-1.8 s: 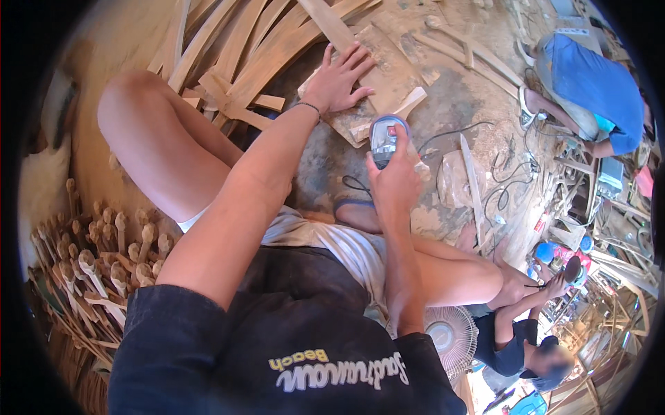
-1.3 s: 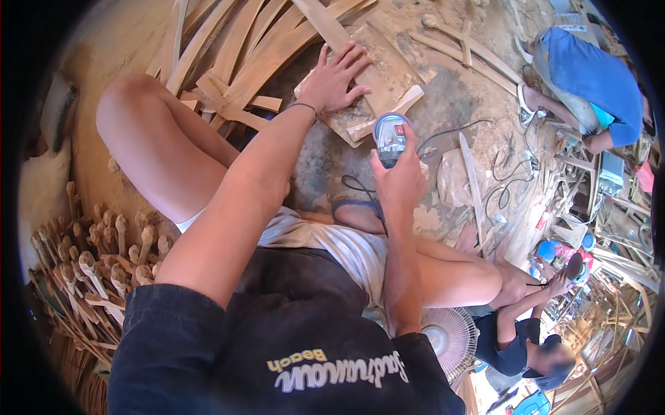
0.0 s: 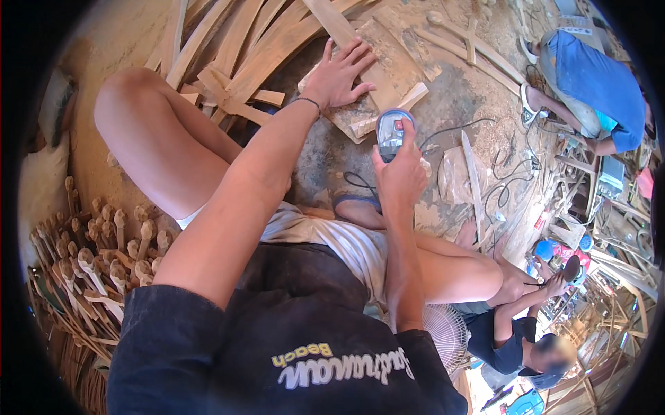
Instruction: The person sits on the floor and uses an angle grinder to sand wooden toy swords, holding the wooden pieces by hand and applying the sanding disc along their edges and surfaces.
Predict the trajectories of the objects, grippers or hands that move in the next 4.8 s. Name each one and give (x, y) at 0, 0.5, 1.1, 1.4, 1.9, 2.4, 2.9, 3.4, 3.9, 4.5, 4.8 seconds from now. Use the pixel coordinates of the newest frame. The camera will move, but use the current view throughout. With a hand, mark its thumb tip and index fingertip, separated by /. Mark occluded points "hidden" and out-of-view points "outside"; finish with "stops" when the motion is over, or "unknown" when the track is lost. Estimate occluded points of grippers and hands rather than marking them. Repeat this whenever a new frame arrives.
angle grinder with sanding disc: (393, 147) (390, 150) (387, 154) (385, 154) (496, 204) (446, 174) (388, 156) (384, 157) (381, 157) (381, 157) (394, 154)
wooden toy sword: (351, 45) (348, 42) (349, 45) (350, 42) (355, 56) (341, 57) (347, 52) stops
left hand: (374, 83)/(375, 52) (373, 82)/(374, 51) (372, 82)/(375, 51) (372, 80)/(374, 51) (378, 89)/(386, 75) (370, 78)/(372, 53) (375, 77)/(375, 59) stops
right hand: (377, 149)/(410, 120) (377, 150)/(408, 120) (371, 154)/(404, 124) (369, 158)/(399, 127) (486, 185)/(525, 186) (429, 164)/(476, 146) (372, 157)/(399, 121) (369, 160)/(393, 122) (368, 165)/(391, 123) (369, 164)/(390, 123) (379, 158)/(406, 123)

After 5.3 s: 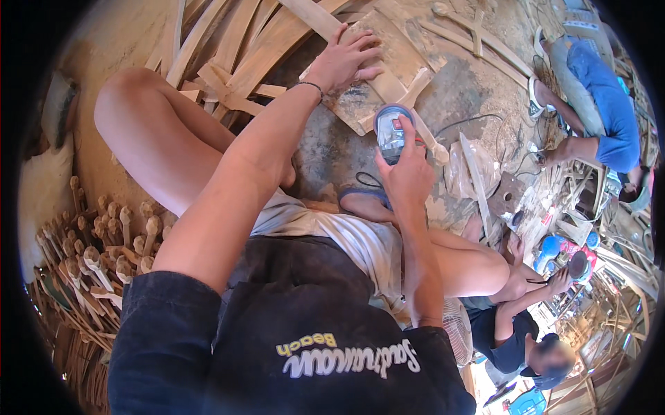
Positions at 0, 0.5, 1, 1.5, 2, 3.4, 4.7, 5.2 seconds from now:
angle grinder with sanding disc: (393, 147) (392, 146) (399, 146) (397, 144) (397, 143) (402, 140) (396, 148) (431, 159)
right hand: (379, 152)/(405, 116) (379, 152)/(403, 113) (386, 148)/(414, 114) (385, 146)/(410, 113) (386, 145)/(411, 111) (388, 142)/(415, 110) (383, 151)/(409, 118) (414, 151)/(454, 132)

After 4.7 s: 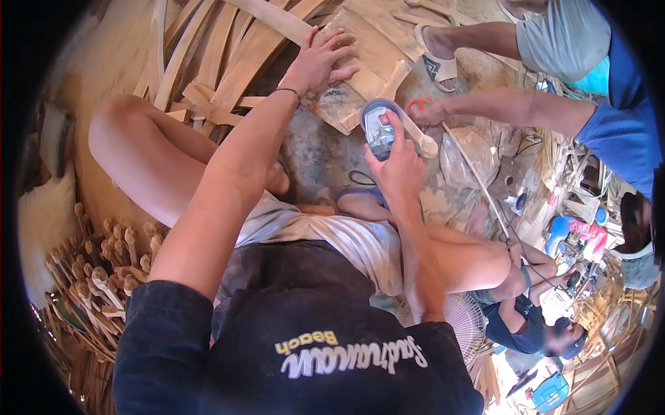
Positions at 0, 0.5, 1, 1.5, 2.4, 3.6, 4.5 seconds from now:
angle grinder with sanding disc: (381, 143) (417, 149) (448, 163) (445, 166) (446, 164) (440, 161) (443, 166)
wooden toy sword: (321, 46) (330, 54) (357, 73) stops
left hand: (355, 68)/(355, 50) (328, 50)/(323, 50) outside/(470, 396) (316, 404)/(480, 394) (274, 331)/(497, 290) outside outside
right hand: (369, 148)/(391, 112) (399, 144)/(437, 119) (434, 144)/(475, 136) (432, 149)/(472, 141) (432, 147)/(471, 138) (424, 145)/(464, 134) (428, 146)/(465, 136)

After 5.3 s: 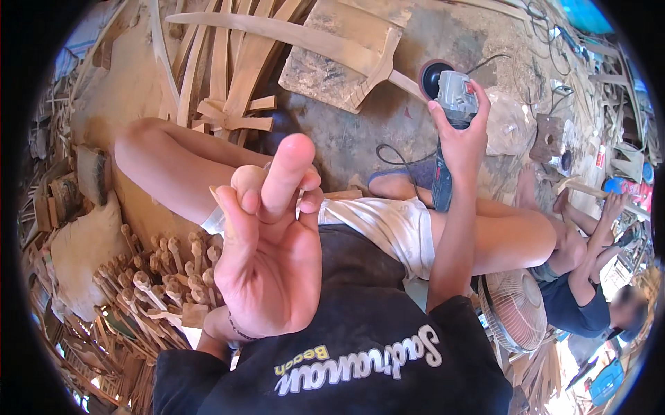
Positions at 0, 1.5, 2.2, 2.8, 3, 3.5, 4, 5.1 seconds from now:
angle grinder with sanding disc: (455, 118) (507, 146) (483, 105) (363, 85) (320, 88) (263, 101) (261, 102) (339, 79)
wooden toy sword: (327, 45) (313, 51) (313, 54) (314, 82) (298, 89) (303, 90) (302, 90) (298, 86)
left hand: (202, 198)/(231, 212) (374, 56)/(387, 73) (266, 108)/(246, 106) (265, 120)/(265, 104) (252, 126)/(251, 108) (252, 130)/(249, 119) (252, 131)/(245, 122) (248, 122)/(240, 105)
right hand: (433, 100)/(472, 82) (502, 120)/(534, 124) (473, 82)/(508, 73) (338, 82)/(370, 36) (299, 95)/(321, 50) (253, 114)/(260, 72) (254, 115)/(258, 74) (322, 84)/(345, 46)

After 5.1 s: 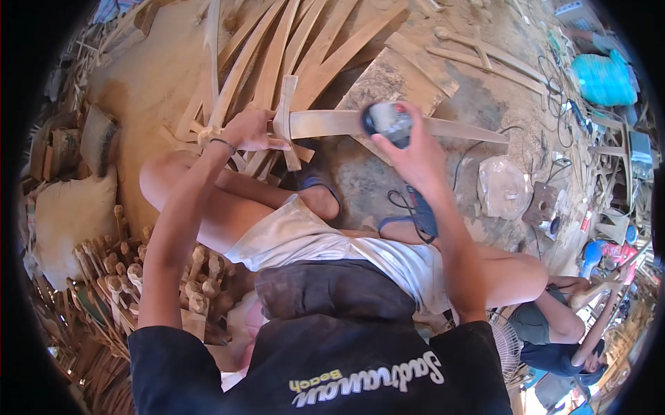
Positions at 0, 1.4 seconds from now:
angle grinder with sanding disc: (394, 133) (455, 143)
left hand: (287, 146)/(281, 126) (265, 144)/(264, 121)
right hand: (379, 134)/(405, 103) (443, 144)/(463, 124)

